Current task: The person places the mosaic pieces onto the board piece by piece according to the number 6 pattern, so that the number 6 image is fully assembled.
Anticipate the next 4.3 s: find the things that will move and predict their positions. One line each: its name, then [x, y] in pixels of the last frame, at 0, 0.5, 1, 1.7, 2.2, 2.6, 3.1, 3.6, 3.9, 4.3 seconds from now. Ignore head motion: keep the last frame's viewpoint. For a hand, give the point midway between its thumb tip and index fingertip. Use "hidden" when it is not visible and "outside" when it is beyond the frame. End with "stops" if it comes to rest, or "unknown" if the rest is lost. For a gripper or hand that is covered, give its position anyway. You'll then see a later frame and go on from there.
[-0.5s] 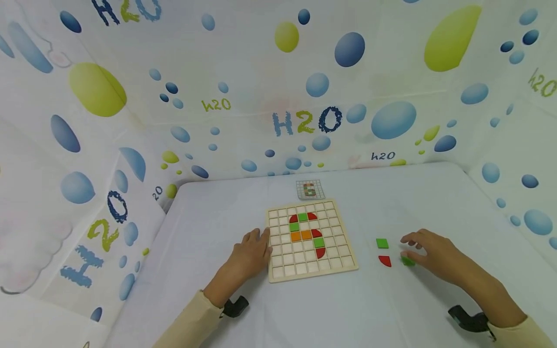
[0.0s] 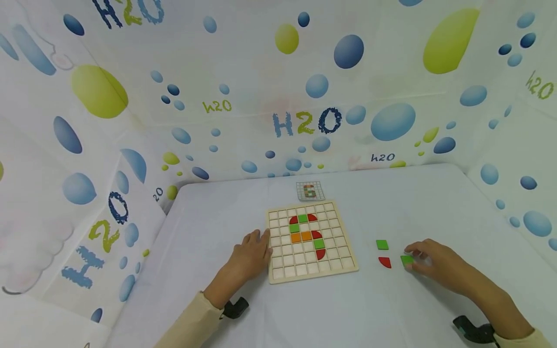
green square mosaic tile: [407, 261] [407, 261] [406, 261] [407, 259] [403, 254] [391, 247] [371, 240] [351, 238] [338, 241] [327, 247]
right hand: [399, 262] [400, 263] [400, 263] [400, 262] [397, 256] [385, 250] [365, 243] [345, 241] [332, 243] [321, 250]

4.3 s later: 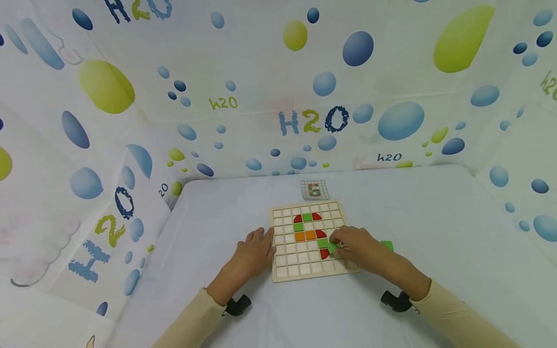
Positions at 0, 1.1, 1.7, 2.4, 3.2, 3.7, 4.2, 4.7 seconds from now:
green square mosaic tile: [332, 247] [314, 254] stops
right hand: [325, 250] [309, 256] [308, 257] [306, 258] [312, 251] [346, 232] [375, 246] [385, 261]

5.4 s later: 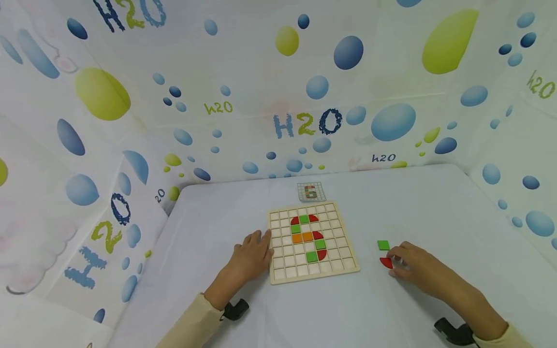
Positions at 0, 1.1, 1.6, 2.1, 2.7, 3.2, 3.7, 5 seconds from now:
red quarter-circle mosaic tile: [386, 262] [386, 261] [386, 260] [381, 255] [359, 245] [331, 242] [314, 249] [300, 257]
right hand: [381, 269] [380, 267] [380, 266] [375, 260] [352, 249] [325, 246] [308, 252] [294, 261]

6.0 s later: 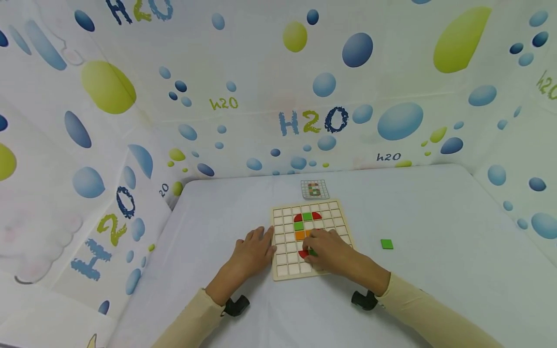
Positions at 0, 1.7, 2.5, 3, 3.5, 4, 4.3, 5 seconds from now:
right hand: [297, 257] [335, 237] [373, 241] [379, 248] stops

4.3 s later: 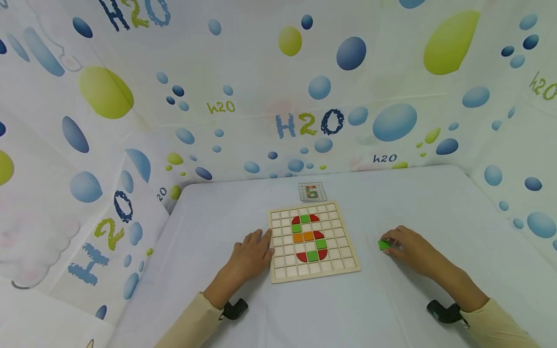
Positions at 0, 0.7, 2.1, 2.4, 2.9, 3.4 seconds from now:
green square mosaic tile: [384, 245] [384, 245] [322, 240] [314, 244] [304, 245] [302, 246]
right hand: [376, 249] [375, 249] [316, 243] [304, 246] [295, 249] [293, 249]

